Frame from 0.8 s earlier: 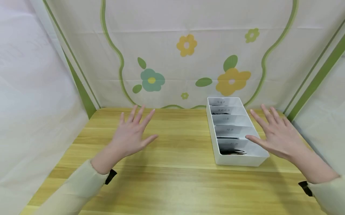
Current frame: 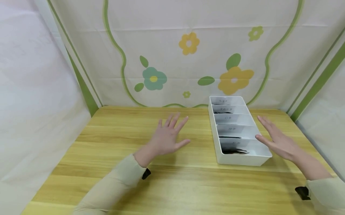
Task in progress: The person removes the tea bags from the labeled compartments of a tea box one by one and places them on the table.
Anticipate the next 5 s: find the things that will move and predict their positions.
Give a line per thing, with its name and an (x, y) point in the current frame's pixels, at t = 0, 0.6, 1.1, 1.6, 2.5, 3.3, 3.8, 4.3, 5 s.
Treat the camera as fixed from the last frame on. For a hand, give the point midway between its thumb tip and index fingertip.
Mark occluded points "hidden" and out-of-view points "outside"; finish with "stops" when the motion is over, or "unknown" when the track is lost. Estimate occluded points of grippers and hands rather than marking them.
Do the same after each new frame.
red and black tea bag: hidden hidden hidden hidden (234, 150) (234, 149) (236, 146) (236, 141) (206, 128)
left hand: (189, 129) (206, 138) (220, 145) (229, 151) (229, 151) (229, 148) (229, 145) (228, 140) (196, 126)

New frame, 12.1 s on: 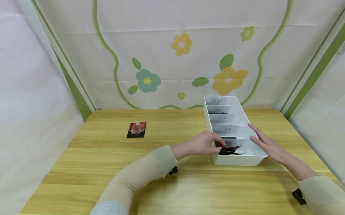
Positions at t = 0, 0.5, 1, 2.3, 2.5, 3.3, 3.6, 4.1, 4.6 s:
red and black tea bag: (230, 149) (230, 149) (233, 148) (188, 128) (182, 127) (161, 125) (159, 127) (156, 128) (156, 128)
left hand: (224, 150) (225, 148) (226, 146) (180, 122) (175, 121) (156, 119) (154, 120) stops

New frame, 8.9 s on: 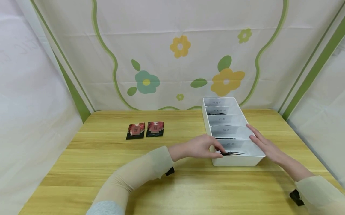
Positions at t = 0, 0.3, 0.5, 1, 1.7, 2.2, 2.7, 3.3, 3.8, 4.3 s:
red and black tea bag: (230, 153) (229, 151) (229, 151) (229, 152) (227, 140) (208, 130) (186, 126) (178, 129) (176, 128) (174, 126)
left hand: (224, 156) (223, 153) (223, 153) (224, 152) (221, 135) (200, 123) (179, 120) (173, 123) (172, 122) (169, 120)

